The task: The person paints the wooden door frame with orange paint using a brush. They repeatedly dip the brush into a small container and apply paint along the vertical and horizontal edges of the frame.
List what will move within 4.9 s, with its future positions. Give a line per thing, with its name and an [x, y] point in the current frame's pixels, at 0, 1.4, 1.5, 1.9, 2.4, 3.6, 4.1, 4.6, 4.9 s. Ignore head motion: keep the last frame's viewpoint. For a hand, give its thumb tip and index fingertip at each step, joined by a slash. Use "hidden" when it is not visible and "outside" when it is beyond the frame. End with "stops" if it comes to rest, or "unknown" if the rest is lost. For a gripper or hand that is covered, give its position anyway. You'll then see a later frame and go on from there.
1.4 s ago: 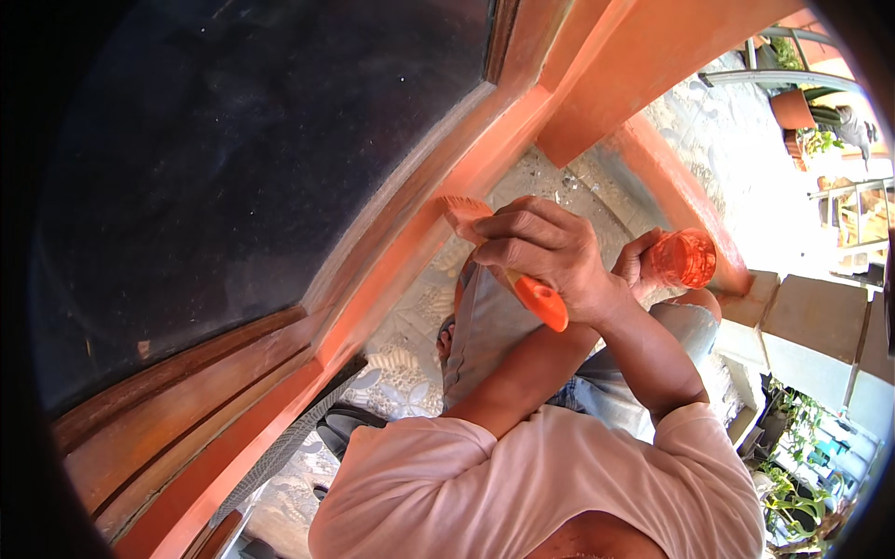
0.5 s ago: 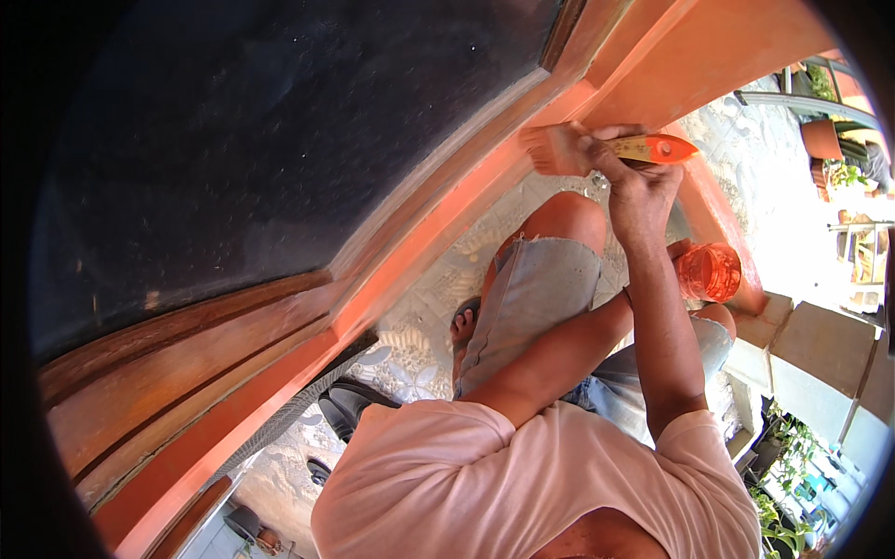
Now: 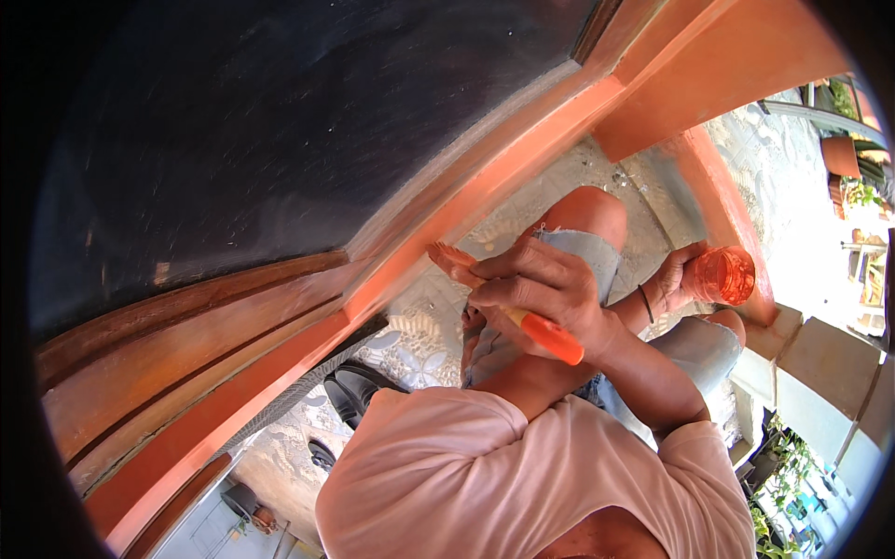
orange-handled paintbrush: [501, 299] [794, 321] [793, 302] [760, 168] [682, 95] [754, 97] [692, 120] [820, 68] [810, 127]
small orange paint cup: [720, 275] [694, 253] [694, 245] [600, 226] [588, 234] [577, 227] [587, 240] [582, 231] [582, 225]
left hand: [708, 244]/[724, 255] [679, 226]/[706, 232] [679, 223]/[707, 229] [591, 206]/[631, 211] [594, 207]/[631, 200] [575, 198]/[613, 189] [582, 205]/[623, 198] [576, 205]/[614, 194] [575, 199]/[613, 191]
right hand: [488, 306]/[490, 292] [811, 356]/[807, 323] [810, 335]/[804, 306] [779, 196]/[769, 173] [693, 107]/[690, 96] [756, 94]/[755, 85] [680, 132]/[687, 124] unknown

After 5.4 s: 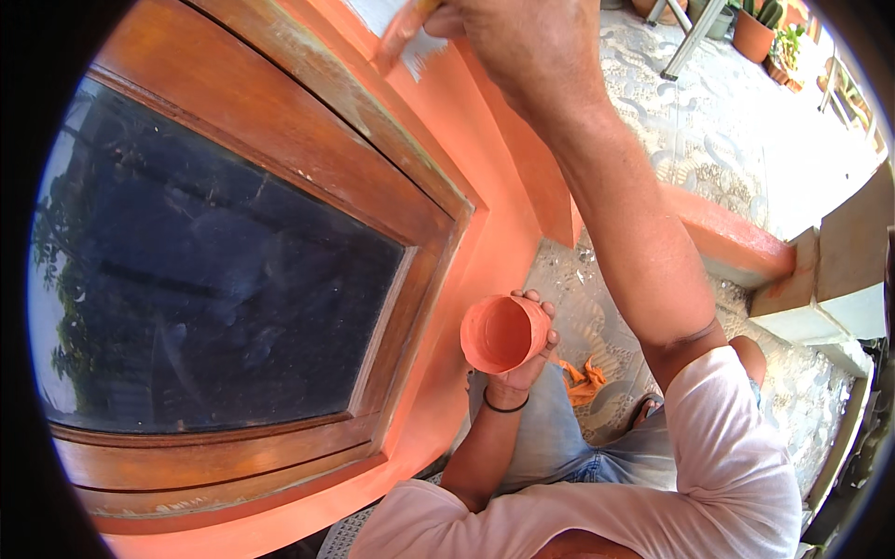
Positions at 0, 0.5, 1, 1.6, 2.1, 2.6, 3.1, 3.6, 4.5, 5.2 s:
orange-handled paintbrush: [417, 14] [608, 192] [698, 207] hidden hidden hidden hidden hidden hidden hidden
small orange paint cup: [503, 334] [515, 330] [542, 310] hidden hidden hidden hidden hidden hidden hidden
left hand: [487, 321]/[515, 294] [498, 310]/[532, 288] [488, 239]/[582, 198] unknown
right hand: outside [620, 178]/[620, 179] [714, 184]/[707, 203] unknown

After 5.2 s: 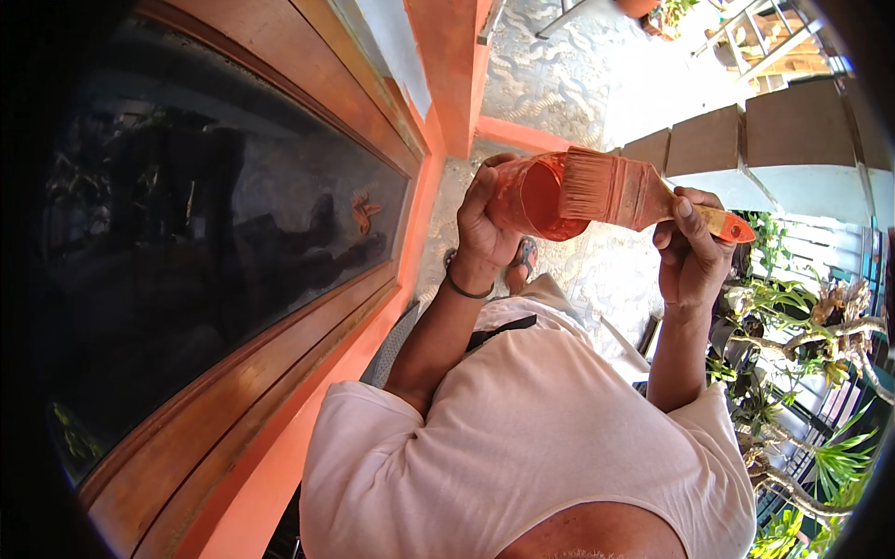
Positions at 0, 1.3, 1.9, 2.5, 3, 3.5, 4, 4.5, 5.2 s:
orange-handled paintbrush: [654, 201] [579, 204] [588, 205] [583, 139] outside [465, 24] [430, 3] outside outside
small orange paint cup: [540, 196] [495, 187] [482, 190] [454, 201] [433, 228] [439, 241] [440, 241] [436, 236] [436, 233]
left hand: [480, 169]/[511, 156] [441, 171]/[463, 160] [425, 180]/[454, 164] [399, 198]/[419, 181] [375, 239]/[397, 204] [385, 256]/[401, 221] stops
right hand: [678, 206]/[680, 195] [588, 217]/[600, 204] [610, 199]/[615, 189] [653, 130]/[597, 127] outside [466, 32]/[479, 6] [427, 19]/outside [415, 4]/outside [421, 11]/outside

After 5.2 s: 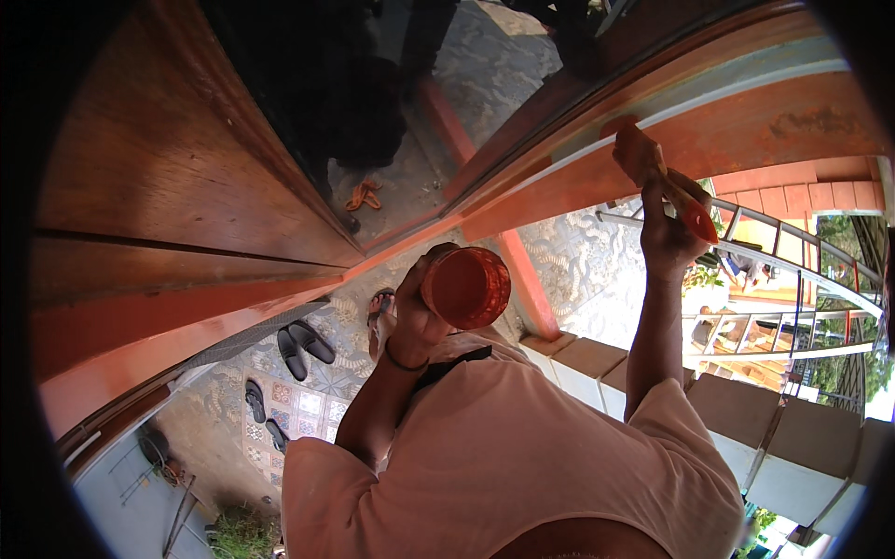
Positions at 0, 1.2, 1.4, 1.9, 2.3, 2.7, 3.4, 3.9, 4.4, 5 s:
orange-handled paintbrush: [661, 179] [681, 157] [641, 176] [605, 169] [616, 165] [635, 161] [702, 144] [757, 153] [737, 152] [585, 195]
right hand: [646, 178]/[662, 171] [666, 158]/[682, 154] [628, 177]/[642, 171] [597, 173]/[605, 168] [604, 167]/[614, 162] [621, 162]/[631, 157] [689, 136]/[709, 135] [748, 143]/[766, 148] [727, 146]/[744, 147] [575, 197]/[587, 193]

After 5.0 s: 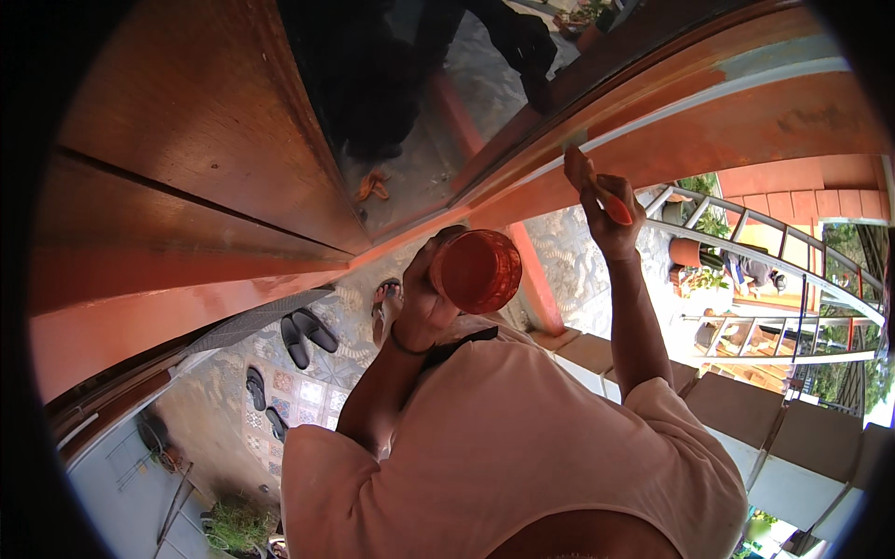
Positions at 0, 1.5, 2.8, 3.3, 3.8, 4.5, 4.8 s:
orange-handled paintbrush: [594, 184] [601, 171] [602, 166] [634, 172] [656, 171] [772, 158] [766, 134]
right hand: [585, 186]/[596, 182] [589, 172]/[603, 174] [589, 163]/[603, 169] [620, 169]/[634, 168] [638, 171]/[651, 169] [765, 151]/[782, 154] [759, 122]/[769, 125]

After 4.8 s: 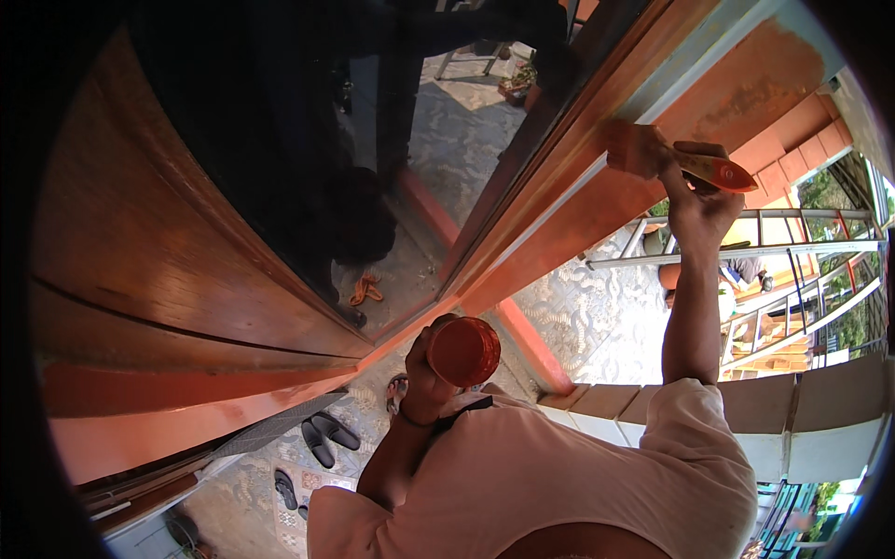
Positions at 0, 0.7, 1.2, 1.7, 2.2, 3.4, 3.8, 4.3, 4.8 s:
orange-handled paintbrush: [674, 158] [690, 133] [728, 117] [653, 164] [695, 131] [823, 89] [706, 138] [779, 86] [736, 102]
right hand: [663, 152]/[675, 148] [680, 126]/[691, 123] [711, 109]/[731, 104] [638, 162]/[648, 156] [677, 125]/[694, 117] [799, 69]/[815, 70] [687, 127]/[692, 124] [762, 72]/[777, 73] [719, 91]/[728, 88]

